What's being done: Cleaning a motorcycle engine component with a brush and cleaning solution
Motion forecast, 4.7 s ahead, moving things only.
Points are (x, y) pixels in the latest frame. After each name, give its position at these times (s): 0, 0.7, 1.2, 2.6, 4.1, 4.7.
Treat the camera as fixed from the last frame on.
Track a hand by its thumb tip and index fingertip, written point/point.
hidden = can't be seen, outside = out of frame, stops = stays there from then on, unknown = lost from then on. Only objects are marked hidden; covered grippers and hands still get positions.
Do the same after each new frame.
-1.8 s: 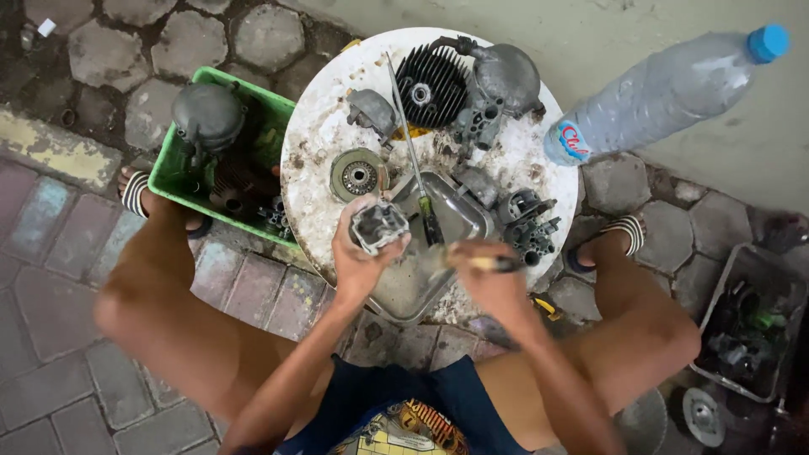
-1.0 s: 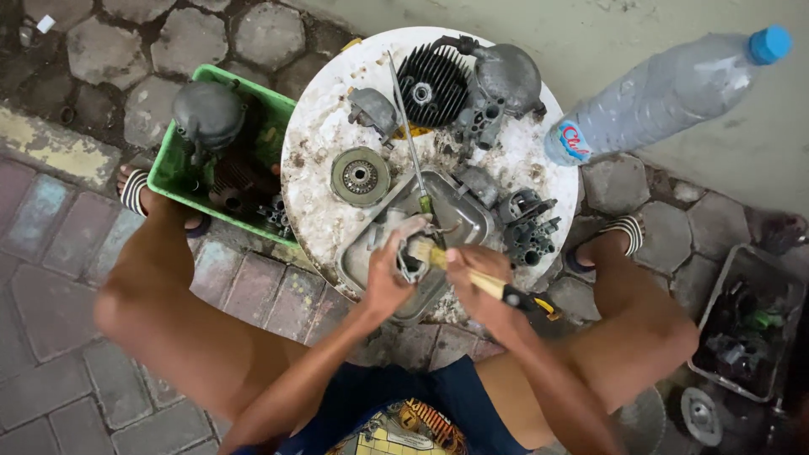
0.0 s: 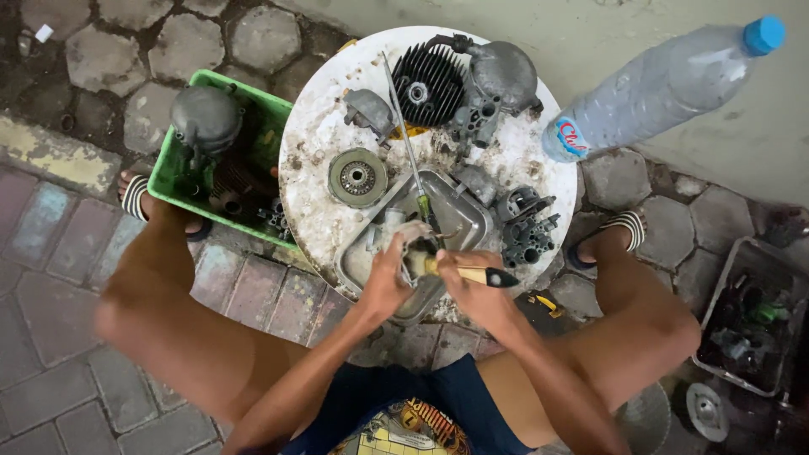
left hand: (427, 287)/(418, 228) (426, 290)/(429, 238) (412, 293)/(403, 232) (431, 285)/(419, 237) (427, 290)/(420, 244) (437, 287)/(419, 243)
right hand: (441, 260)/(446, 294) (444, 250)/(458, 285) (445, 250)/(454, 279) (437, 266)/(442, 298) (438, 266)/(447, 295) (444, 262)/(447, 292)

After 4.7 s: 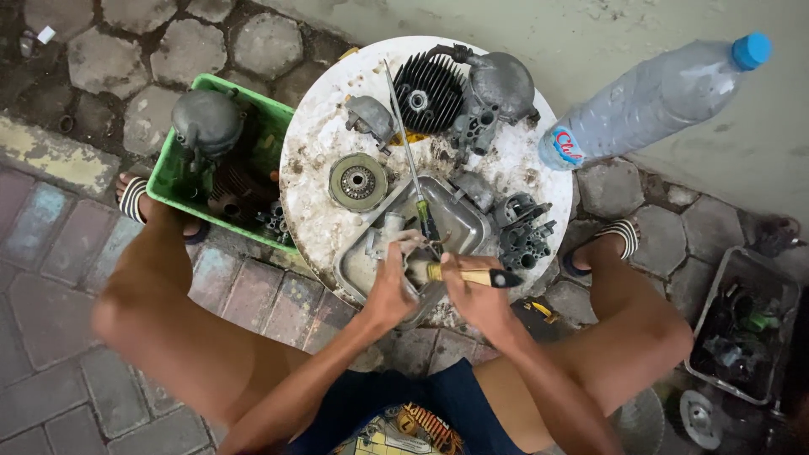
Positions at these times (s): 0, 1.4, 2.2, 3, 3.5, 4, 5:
wooden-handled paintbrush: (465, 274) (484, 292) (477, 272) (489, 323) (448, 318) (458, 309) (468, 282)
left hand: (436, 290)/(419, 247) (424, 293)/(412, 239) (413, 291)/(421, 254) (427, 275)/(403, 242) (439, 290)/(409, 235) (423, 273)/(416, 240) (412, 276)/(418, 230)
right hand: (444, 265)/(447, 294) (452, 270)/(475, 290) (456, 254)/(454, 293) (470, 296)/(472, 302) (426, 290)/(434, 289) (432, 279)/(442, 303) (441, 260)/(437, 301)

